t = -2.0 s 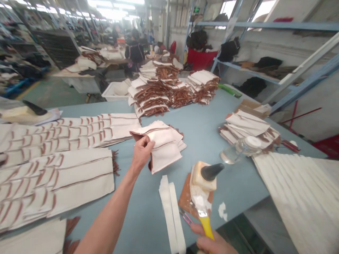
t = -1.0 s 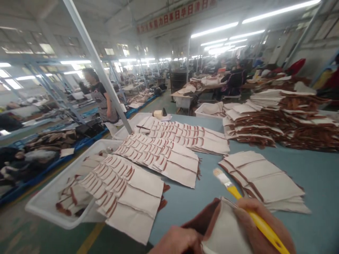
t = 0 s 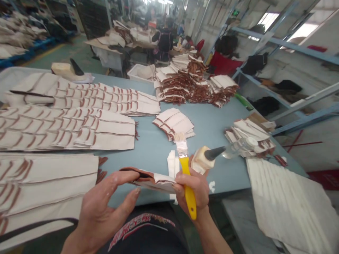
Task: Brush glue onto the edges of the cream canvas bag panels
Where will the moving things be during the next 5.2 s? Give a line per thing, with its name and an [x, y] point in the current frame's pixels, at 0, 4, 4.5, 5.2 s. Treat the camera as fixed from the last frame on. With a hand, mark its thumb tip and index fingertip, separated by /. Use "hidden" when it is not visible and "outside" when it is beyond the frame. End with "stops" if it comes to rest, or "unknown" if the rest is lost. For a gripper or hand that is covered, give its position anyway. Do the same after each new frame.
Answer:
yellow-handled glue brush: [186, 174] [220, 178] [197, 161] [173, 170]
cream canvas bag panel with brown trim: [153, 181] [162, 177] [159, 173] [137, 166]
left hand: [133, 186]/[136, 179] [156, 175]/[156, 180] [148, 171]/[151, 179] [133, 175]/[133, 190]
right hand: [177, 185]/[172, 181] [226, 176]/[217, 177] [205, 153]/[198, 161] [179, 172]/[172, 169]

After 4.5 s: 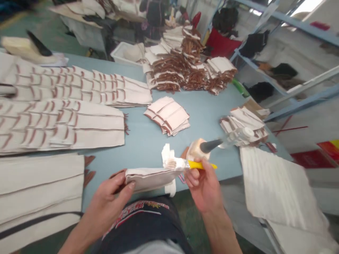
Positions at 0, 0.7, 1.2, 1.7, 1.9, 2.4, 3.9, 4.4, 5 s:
yellow-handled glue brush: [191, 164] [162, 187] [168, 184] [160, 186] [162, 182] [166, 188] [173, 170] [162, 174] [149, 183]
cream canvas bag panel with brown trim: [148, 180] [121, 173] [130, 173] [131, 170] [129, 171] [129, 163] [139, 166] [142, 182] [141, 172]
left hand: [134, 179]/[139, 187] [116, 186]/[116, 204] [121, 188]/[120, 207] [118, 189]/[121, 203] [117, 189]/[122, 203] [117, 190]/[123, 198] [129, 173]/[134, 174] [135, 184]/[138, 172] [129, 180]/[126, 176]
right hand: [201, 156]/[193, 162] [169, 190]/[160, 185] [172, 185]/[164, 186] [169, 178]/[162, 183] [172, 177]/[166, 181] [172, 180]/[165, 187] [185, 160]/[176, 166] [171, 173]/[164, 170] [159, 188]/[153, 182]

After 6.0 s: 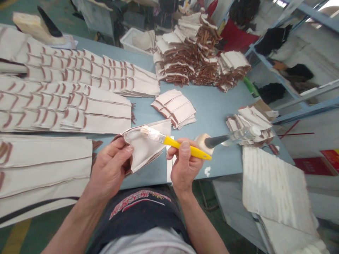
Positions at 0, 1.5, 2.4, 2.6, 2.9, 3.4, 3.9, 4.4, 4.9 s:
yellow-handled glue brush: [174, 143] [192, 140] [187, 161] [179, 160] [181, 156] [176, 150] [174, 145] [179, 137] [185, 126]
cream canvas bag panel with brown trim: [145, 146] [153, 159] [155, 152] [154, 149] [150, 157] [155, 160] [155, 160] [155, 164] [157, 154]
left hand: [145, 150]/[140, 141] [142, 163]/[140, 178] [142, 164]/[140, 178] [145, 162]/[144, 173] [148, 158]/[149, 155] [152, 164]/[146, 165] [151, 161]/[147, 160] [155, 163]/[151, 161] unknown
right hand: [185, 142]/[175, 144] [196, 129]/[189, 137] [190, 154]/[182, 165] [189, 145]/[181, 157] [195, 143]/[184, 153] [186, 152]/[177, 150] [179, 150]/[172, 147] [180, 140]/[173, 137] [185, 122]/[179, 122]

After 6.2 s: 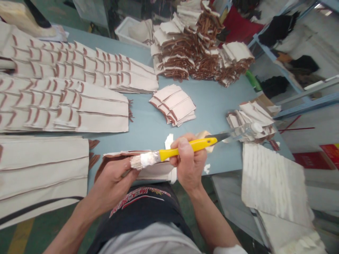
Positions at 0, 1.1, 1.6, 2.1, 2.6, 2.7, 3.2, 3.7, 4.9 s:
yellow-handled glue brush: [173, 152] [177, 174] [191, 158] [177, 167] [184, 136] [188, 134] [200, 140] [192, 193] [208, 157]
cream canvas bag panel with brown trim: [146, 168] [149, 181] [153, 179] [153, 182] [158, 167] [161, 162] [156, 171] [155, 171] [156, 164]
left hand: [141, 164]/[151, 168] [148, 176]/[146, 166] [147, 179]/[144, 169] [151, 176]/[149, 166] [144, 165]/[152, 162] [141, 171]/[148, 168] [144, 178]/[147, 187] [143, 179]/[147, 192] [143, 169]/[148, 173]
right hand: [178, 135]/[171, 148] [182, 179]/[173, 172] [194, 164]/[184, 156] [185, 175]/[173, 168] [180, 132]/[173, 132] [188, 128]/[179, 128] [202, 133]/[189, 135] [195, 187]/[179, 190] [215, 141]/[201, 153]

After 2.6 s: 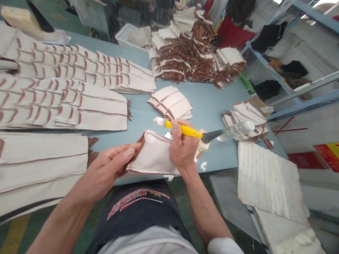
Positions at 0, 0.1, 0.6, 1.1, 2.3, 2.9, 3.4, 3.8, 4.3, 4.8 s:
yellow-handled glue brush: [178, 128] [182, 125] [192, 130] [183, 174] [199, 142] [169, 143] [164, 149] [165, 151] [192, 147] [181, 169]
cream canvas bag panel with brown trim: [155, 155] [157, 151] [153, 161] [152, 161] [153, 155] [149, 158] [148, 151] [147, 153] [142, 149] [142, 145]
left hand: [141, 152]/[149, 151] [139, 158]/[145, 158] [141, 166]/[144, 176] [140, 167]/[144, 179] [140, 158]/[145, 163] [145, 158]/[146, 155] [144, 147]/[143, 152] [140, 149]/[138, 154] [132, 157]/[135, 165] [130, 165]/[135, 177]
right hand: [174, 123]/[168, 124] [181, 119]/[174, 121] [194, 123]/[183, 127] [186, 167]/[173, 173] [204, 128]/[193, 140] [169, 140]/[161, 142] [171, 151]/[162, 148] [166, 157]/[160, 153] [204, 143]/[190, 147] [189, 154]/[176, 165]

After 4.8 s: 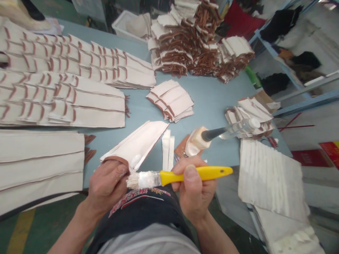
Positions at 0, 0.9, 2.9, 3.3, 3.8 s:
yellow-handled glue brush: [177, 176] [170, 144] [160, 140] [163, 144] hidden
cream canvas bag panel with brown trim: [137, 146] [138, 151] [97, 97] [101, 86] [101, 86]
left hand: [124, 168]/[128, 181] [121, 150]/[122, 161] [87, 88]/[87, 92] [114, 92]/[113, 94] unknown
right hand: [187, 160]/[172, 171] [157, 153]/[159, 147] [151, 146]/[146, 145] [154, 148]/[150, 146] unknown

